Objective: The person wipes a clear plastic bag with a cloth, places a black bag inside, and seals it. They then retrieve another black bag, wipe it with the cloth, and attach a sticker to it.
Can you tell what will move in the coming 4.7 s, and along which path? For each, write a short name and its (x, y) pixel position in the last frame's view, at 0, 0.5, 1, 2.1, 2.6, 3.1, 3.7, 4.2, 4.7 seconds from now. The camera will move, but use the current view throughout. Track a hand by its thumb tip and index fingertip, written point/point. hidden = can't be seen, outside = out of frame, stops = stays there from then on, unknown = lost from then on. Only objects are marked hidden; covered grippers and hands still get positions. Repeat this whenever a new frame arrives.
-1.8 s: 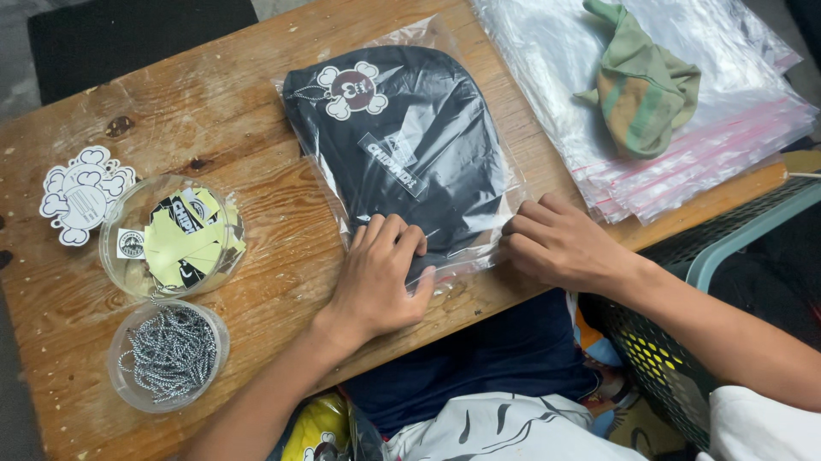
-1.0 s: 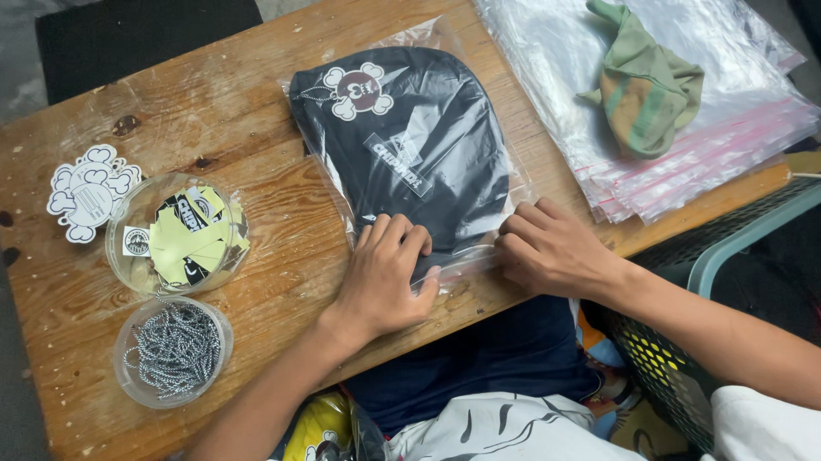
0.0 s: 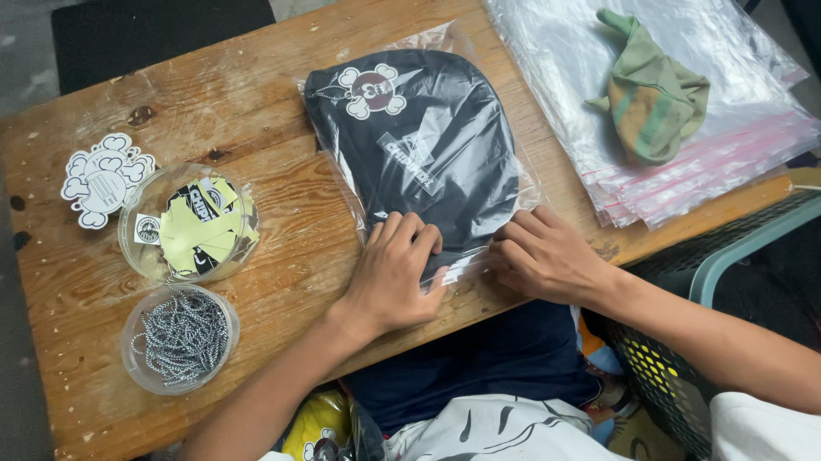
left hand: (443, 274)/(435, 254) (433, 280)/(432, 255) (429, 286)/(441, 257) (411, 292)/(429, 253) (414, 291)/(427, 253) (434, 301)/(426, 254) (423, 257)/(421, 236) stops
right hand: (492, 260)/(503, 251) (478, 264)/(494, 260) (472, 272)/(488, 265) (460, 282)/(472, 269) (449, 280)/(466, 272) (441, 283)/(461, 273) (430, 287)/(451, 277) (423, 295)/(441, 282) (405, 301)/(424, 286)

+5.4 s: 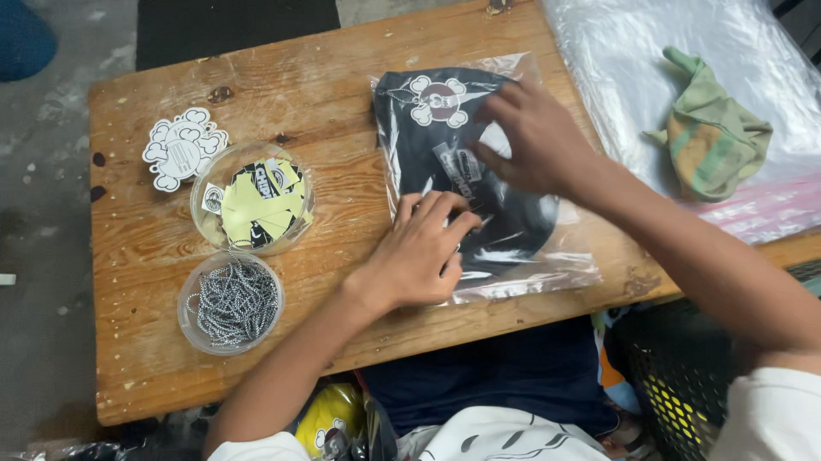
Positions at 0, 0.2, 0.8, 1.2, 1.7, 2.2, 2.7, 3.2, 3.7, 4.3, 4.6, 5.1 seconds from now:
black bag in clear plastic packaging: (472, 177) (475, 175) (532, 210) (508, 225) (470, 228) (469, 239) (465, 243) (471, 248) (477, 247) stops
left hand: (453, 258)/(474, 226) (467, 262)/(486, 228) (507, 247)/(527, 214) (470, 237)/(484, 223) (422, 221)/(404, 186) (455, 240)/(448, 174) (451, 245)/(444, 184) (451, 246)/(448, 186) (455, 260)/(450, 246) (453, 277)/(449, 252) stops
right hand: (464, 145)/(478, 126) (469, 91)/(461, 51) (602, 150)/(627, 143) (533, 185)/(518, 142) (452, 292)/(453, 194) (442, 296)/(444, 204) (437, 294)/(439, 211) (445, 294)/(452, 222) (443, 233)/(461, 228) (365, 197)/(377, 198) (365, 191)/(379, 195) (373, 198)/(392, 198)

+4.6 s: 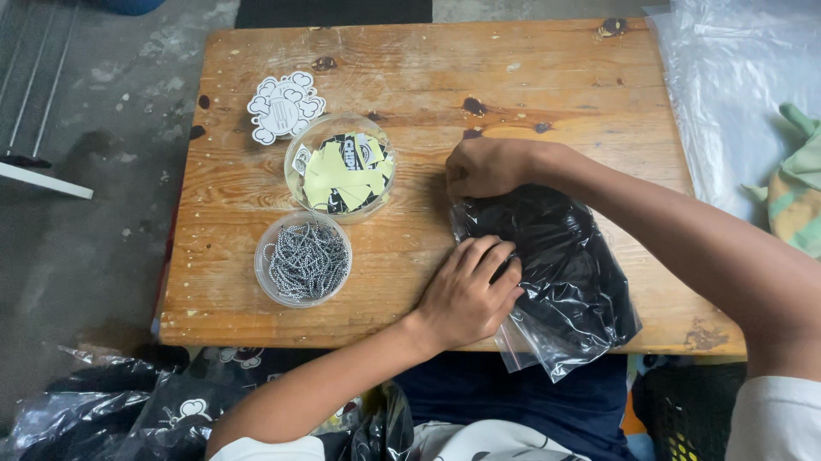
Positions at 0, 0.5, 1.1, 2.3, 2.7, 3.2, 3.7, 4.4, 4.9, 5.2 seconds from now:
black bag in clear plastic packaging: (549, 262) (550, 263) (550, 265) (558, 278) (573, 255) (535, 304) outside hidden hidden hidden
left hand: (521, 289)/(519, 264) (520, 291)/(520, 265) (521, 290)/(520, 264) (475, 258)/(470, 240) (496, 253)/(465, 233) (407, 360)/(348, 339) outside outside outside (781, 412)/(764, 394)
right hand: (443, 187)/(453, 193) (448, 195)/(464, 199) (445, 201)/(469, 206) (467, 148)/(492, 115) (650, 247)/(694, 236) (658, 231)/(659, 213) outside/(282, 420) outside outside outside

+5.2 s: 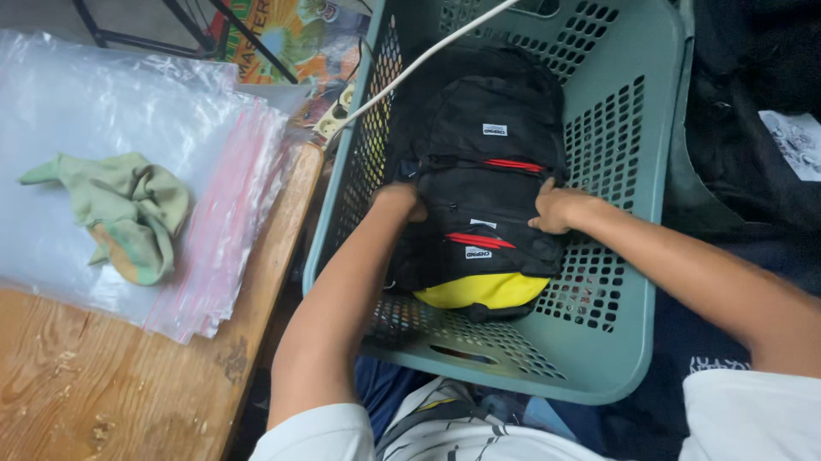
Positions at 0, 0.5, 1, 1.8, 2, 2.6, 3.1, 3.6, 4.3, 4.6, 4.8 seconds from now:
black bag with white label and red lining: (494, 122) (494, 122) (496, 130) (521, 193) (394, 294) outside outside outside outside outside outside
black bag with white label and red lining: (477, 202) (478, 213) (467, 229) stops
green cloth: (126, 211) (126, 211) (126, 211) (126, 211) (126, 211) (126, 211) (120, 208) outside outside outside (15, 454)
left hand: (416, 215)/(408, 209) (411, 218)/(392, 223) (434, 153)/(409, 151) (429, 234)/(398, 216) (216, 380)/(196, 341) outside outside outside outside outside outside
right hand: (529, 220)/(550, 183) (540, 213)/(557, 218) (535, 134)/(565, 120) (534, 139)/(535, 148) (480, 215)/(476, 208) outside/(143, 384) (94, 278)/(94, 212) outside outside outside outside

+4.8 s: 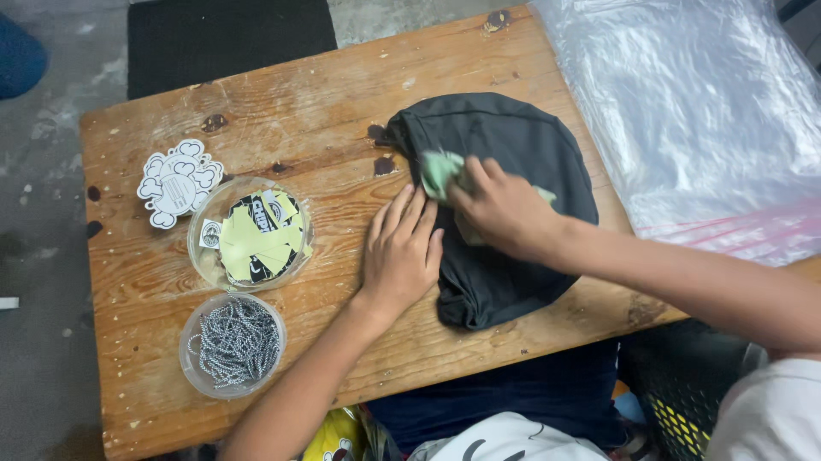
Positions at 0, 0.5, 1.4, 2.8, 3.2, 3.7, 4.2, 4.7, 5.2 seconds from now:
black bag with white label and red lining: (500, 199) (495, 205) (503, 206) (500, 209) (493, 202) (497, 201) (484, 214) (510, 225) (497, 230)
green cloth: (455, 186) (539, 200) (561, 315) (557, 309) (497, 259) (518, 244) (671, 252) (549, 166) (535, 139)
left hand: (442, 233)/(437, 197) (491, 189)/(461, 181) (474, 176)/(462, 188) (488, 224)/(478, 175) (481, 220)/(474, 171) (485, 221)/(480, 171) (601, 139)/(555, 155) (567, 159)/(563, 162) (549, 157)/(537, 185)
right hand: (468, 216)/(455, 189) (571, 215)/(539, 185) (573, 325)/(538, 315) (588, 324)/(565, 308) (513, 306)/(496, 272) (561, 288)/(534, 240) (742, 255)/(698, 224) (573, 170)/(558, 149) (555, 153)/(540, 131)

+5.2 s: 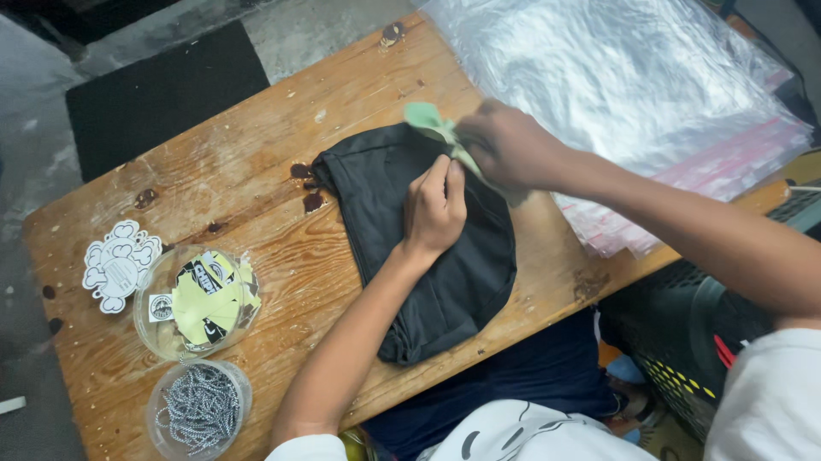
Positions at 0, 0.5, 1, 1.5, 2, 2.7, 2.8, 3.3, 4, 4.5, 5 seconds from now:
black bag with white label and red lining: (423, 243) (420, 231) (427, 234) (420, 235) (401, 227) (414, 235) (412, 237) (411, 219) (418, 243) (413, 237) (415, 245)
green cloth: (452, 141) (580, 213) (512, 329) (474, 261) (485, 131) (383, 94) (334, 95) (387, 305) (363, 173) (469, 201) (429, 201)
left hand: (452, 163)/(452, 191) (516, 241)/(486, 247) (487, 217)/(485, 243) (392, 273)/(393, 260) (303, 315)/(328, 242) (345, 215)/(333, 221) (327, 216)/(323, 217) (338, 219)/(310, 209) (402, 234)/(389, 204) (402, 232)/(393, 204) (397, 237)/(388, 212)
right hand: (471, 152)/(453, 133) (612, 210)/(582, 185) (526, 345)/(507, 340) (535, 267)/(471, 237) (514, 163)/(509, 138) (413, 120)/(423, 90) (364, 124)/(370, 93) (421, 339)/(416, 329) (370, 169)/(359, 162) (477, 194)/(468, 179) (468, 212)/(445, 165)

